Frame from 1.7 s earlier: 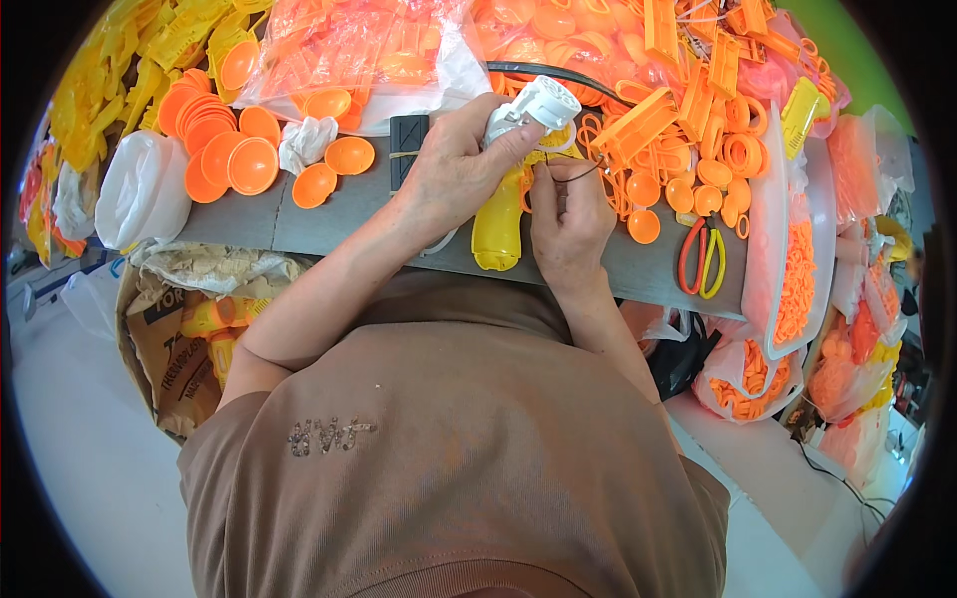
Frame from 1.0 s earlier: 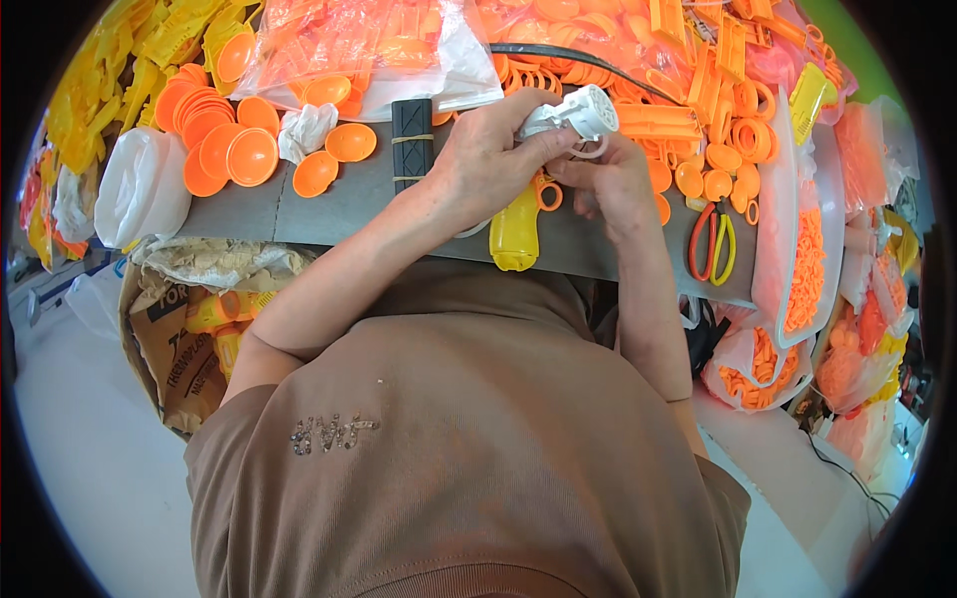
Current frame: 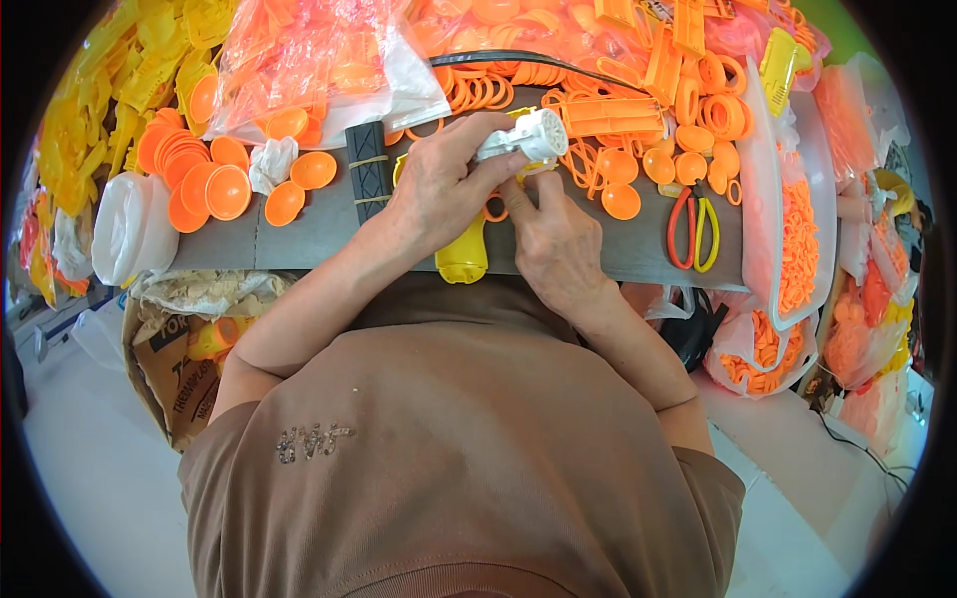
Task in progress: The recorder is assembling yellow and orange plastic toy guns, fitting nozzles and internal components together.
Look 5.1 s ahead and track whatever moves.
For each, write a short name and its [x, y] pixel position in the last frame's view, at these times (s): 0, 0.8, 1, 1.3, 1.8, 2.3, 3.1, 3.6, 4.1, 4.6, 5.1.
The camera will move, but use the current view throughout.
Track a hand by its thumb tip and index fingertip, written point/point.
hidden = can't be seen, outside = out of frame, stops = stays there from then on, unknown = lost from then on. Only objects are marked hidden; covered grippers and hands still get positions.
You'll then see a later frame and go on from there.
white nozzle mechanism with tube: [526, 138] [554, 213] [547, 178] [539, 161] [545, 123] [540, 116] [515, 116] [524, 108] [537, 156] [535, 165] [526, 171]
yellow toy gun shell: [464, 239] [464, 239] [464, 239] [464, 239] [464, 239] [464, 239] [464, 239] [464, 239] [465, 185] [462, 196] [458, 203]
orange battery compartment: [613, 118] [582, 57] [436, 52] [427, 46] [427, 46] [427, 46] [445, 90] [415, 132] [439, 170] [434, 188] [425, 197]
translucent plastic cap: hidden hidden hidden hidden [591, 182] [594, 169] [580, 155] [589, 153] [583, 223] [575, 237] [567, 247]
left hand: [518, 161]/[507, 126] [526, 228]/[553, 193] [528, 203]/[538, 163] [531, 186]/[526, 144] [479, 224]/[460, 205] [538, 277]/[496, 252] [440, 100]/[464, 59] [390, 149]/[414, 95] [441, 193]/[440, 141] [441, 208]/[461, 160] [440, 211]/[450, 162]
right hand: [527, 214]/[507, 176] [628, 52]/[579, 8] [468, 35]/outside [579, 187]/[562, 111] [572, 131]/[558, 112] [576, 117]/[553, 110] [551, 109]/[525, 100] [567, 101]/[535, 100] [581, 155]/[545, 155] [578, 170]/[543, 165] [557, 181]/[535, 167]

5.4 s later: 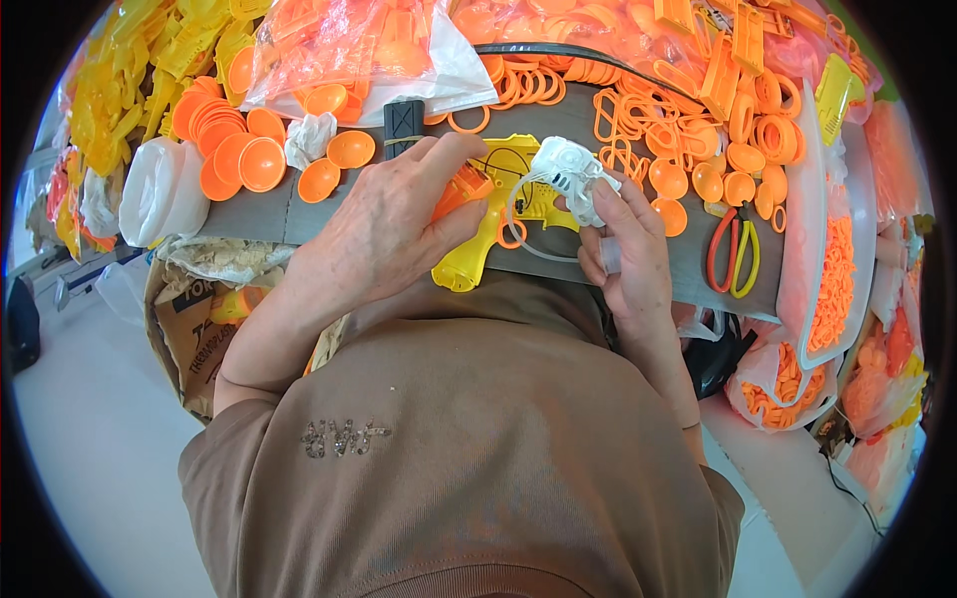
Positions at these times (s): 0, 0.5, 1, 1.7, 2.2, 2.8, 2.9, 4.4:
white nozzle mechanism with tube: [573, 173] [563, 172] [560, 172] [564, 167] [561, 165] [560, 164] [560, 165] [543, 178]
yellow toy gun shell: [499, 194] [498, 193] [496, 195] [524, 181] [525, 186] [522, 182] [522, 183] [479, 148]
orange battery compartment: [461, 191] [465, 186] [468, 185] [491, 164] [474, 198] [475, 196] [475, 199] hidden
left hand: [478, 208]/[477, 154] [477, 199]/[469, 159] [479, 196]/[474, 160] [503, 176]/[492, 143] [462, 165]/[479, 136] [459, 164]/[479, 148] [458, 167]/[477, 151] [504, 216]/[511, 210]
right hand: [602, 185]/[581, 168] [588, 186]/[577, 171] [591, 180]/[574, 169] [600, 174]/[575, 166] [596, 173]/[570, 168] [594, 172]/[568, 167] [593, 171]/[567, 167] [550, 190]/[534, 184]

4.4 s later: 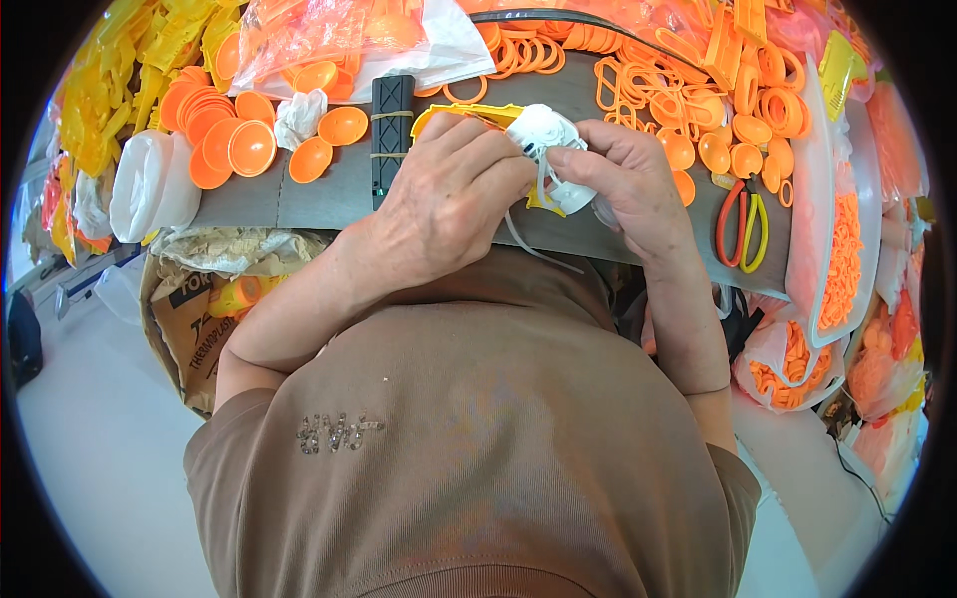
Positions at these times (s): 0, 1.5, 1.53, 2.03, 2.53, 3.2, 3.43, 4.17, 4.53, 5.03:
white nozzle mechanism with tube: [547, 147] [523, 121] [516, 111] [481, 74] [513, 49] [493, 55] [501, 63] [572, 78] stops
yellow toy gun shell: [478, 117] [531, 164] [532, 161] [526, 112] [533, 96] [504, 117] [509, 119] [563, 114] [512, 120] [510, 120]
orange battery compartment: hidden [439, 200] [439, 200] [444, 195] [471, 168] [461, 182] [461, 188] [512, 172] [507, 145] [504, 144]
left hand: [507, 187]/[515, 180] [491, 136]/[508, 82] [493, 133]/[501, 76] [483, 110]/[477, 55] [505, 87]/[513, 24] [471, 102]/[476, 56] [476, 107]/[488, 58] [547, 106]/[572, 66] [487, 221]/[493, 194] [484, 216]/[490, 188]
right hand: [555, 159]/[537, 154] [564, 190]/[564, 89] [563, 188]/[564, 82] [546, 157]/[537, 64] [573, 138]/outside [510, 121]/[518, 15] [514, 157]/[529, 54] [607, 173]/[624, 131] [530, 265]/[542, 245] [610, 255]/[616, 249]

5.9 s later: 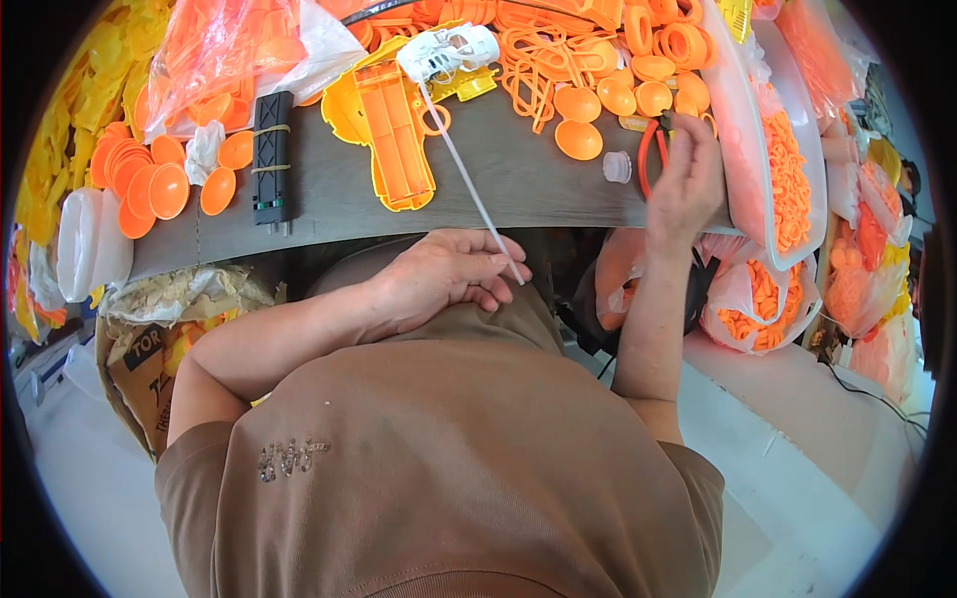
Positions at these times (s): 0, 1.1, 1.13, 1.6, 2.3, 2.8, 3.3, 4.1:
red and yellow scissors: [658, 147] [623, 322] [610, 323] [571, 291] [605, 273] [706, 228] [670, 170] [674, 168]
translucent plastic cap: [616, 167] [616, 167] [616, 167] [616, 167] [616, 167] [616, 167] [616, 167] [588, 181]
left hand: [507, 260]/[521, 260] [500, 278]/[515, 251] [501, 280]/[515, 252] [502, 281]/[524, 247] [501, 321]/[513, 292] [74, 249]/[71, 243] [479, 256]/[496, 234] [458, 204]/[461, 204]
right hand: [678, 135]/[682, 121] [639, 357]/[613, 265] [619, 374]/[588, 277] [575, 326]/[539, 271] [592, 299]/[579, 255] [704, 215]/[712, 196] [670, 177]/[688, 157] [591, 193]/[589, 184]

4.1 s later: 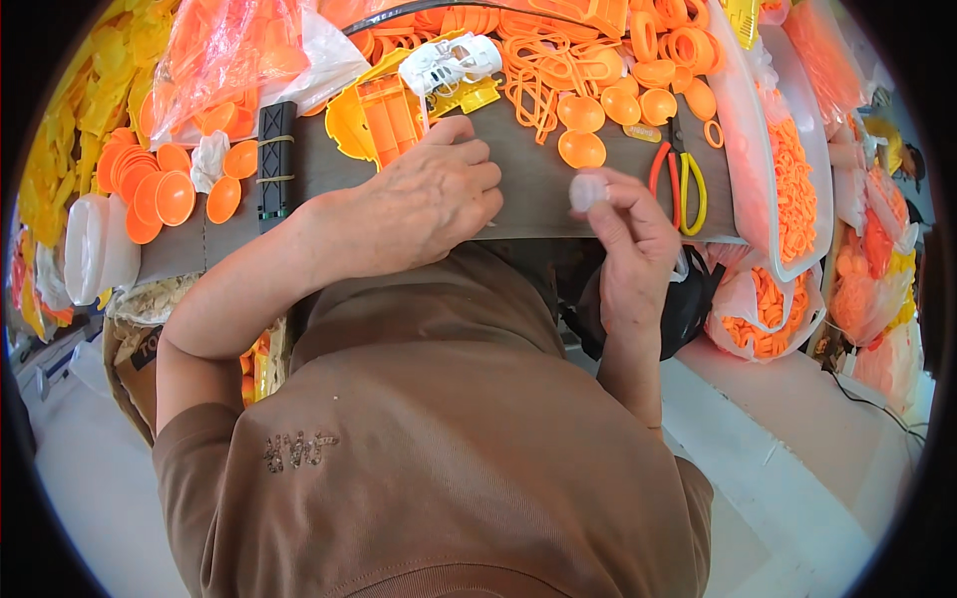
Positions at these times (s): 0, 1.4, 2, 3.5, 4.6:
yellow toy gun shell: [374, 111] [374, 111] [374, 111] [374, 111] [413, 143]
orange battery compartment: [392, 120] [392, 120] [392, 120] [392, 120] [409, 169]
translucent plastic cap: [588, 193] [521, 133] [514, 138] [487, 191] [476, 108]
left hand: [458, 215]/[461, 215] [473, 145]/[467, 137] [473, 142]/[470, 138] [478, 204]/[507, 138] [463, 131]/[480, 81]
right hand: [592, 203]/[589, 195] [543, 151]/[519, 101] [514, 171]/[522, 107] [491, 192]/[490, 185] [497, 107]/[505, 113]

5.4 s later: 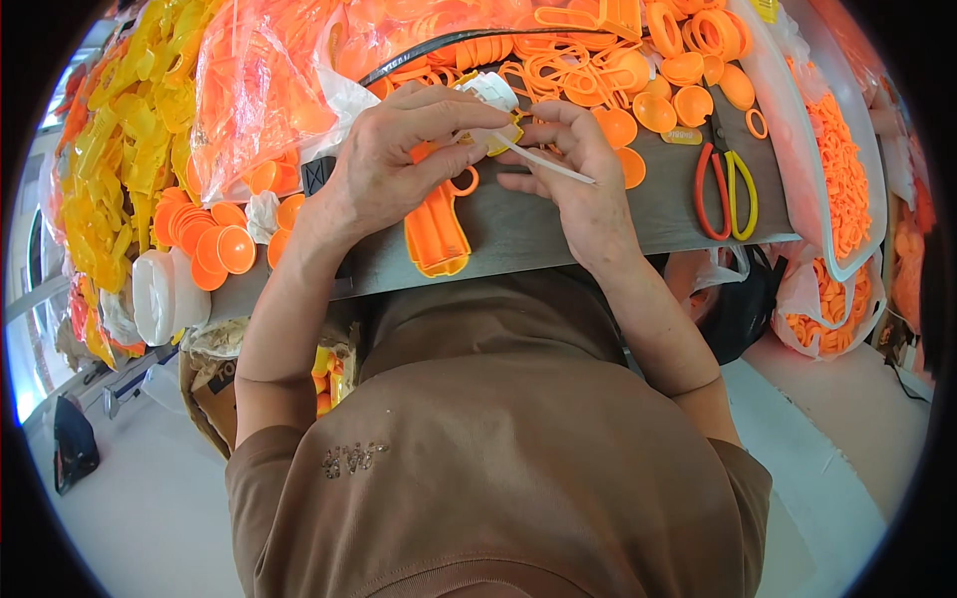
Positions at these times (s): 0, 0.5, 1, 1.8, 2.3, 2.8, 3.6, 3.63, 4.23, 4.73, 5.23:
yellow toy gun shell: [456, 149] [452, 158] [444, 159] [440, 169] [433, 159] [441, 166] [429, 179] [428, 179] [407, 191] [420, 179] [430, 151]
orange battery compartment: [434, 217] [401, 232] [393, 229] [420, 219] [442, 188] [447, 189] [437, 202] [436, 201] [419, 205] [430, 197] [437, 181]
translucent plastic cap: [498, 138] [489, 149] [483, 142] [497, 165] [523, 145] stops
black battery pack with rubber bands: [318, 179] [318, 179] [318, 179] [325, 202] [328, 212] [278, 191] [345, 89] [346, 90] [338, 118] [277, 137] [352, 192]
left hand: [471, 152]/[500, 119] [463, 155]/[491, 126] [464, 142]/[483, 122] [403, 189]/[424, 150] [353, 222]/[301, 180] [248, 189]/[292, 156] [374, 107]/[350, 65] [378, 110]/[349, 67] [366, 129]/[299, 84] [272, 152]/[276, 90] [360, 218]/[329, 181]
right hand: [529, 145]/[526, 112] [517, 179]/[505, 141] [505, 197]/[498, 136] [508, 178]/[528, 131] [518, 160]/[547, 103] [463, 280]/[450, 220] [459, 272]/[444, 229] [459, 272]/[444, 230] [459, 273]/[441, 232] [454, 272]/[441, 220] [454, 265]/[449, 208]

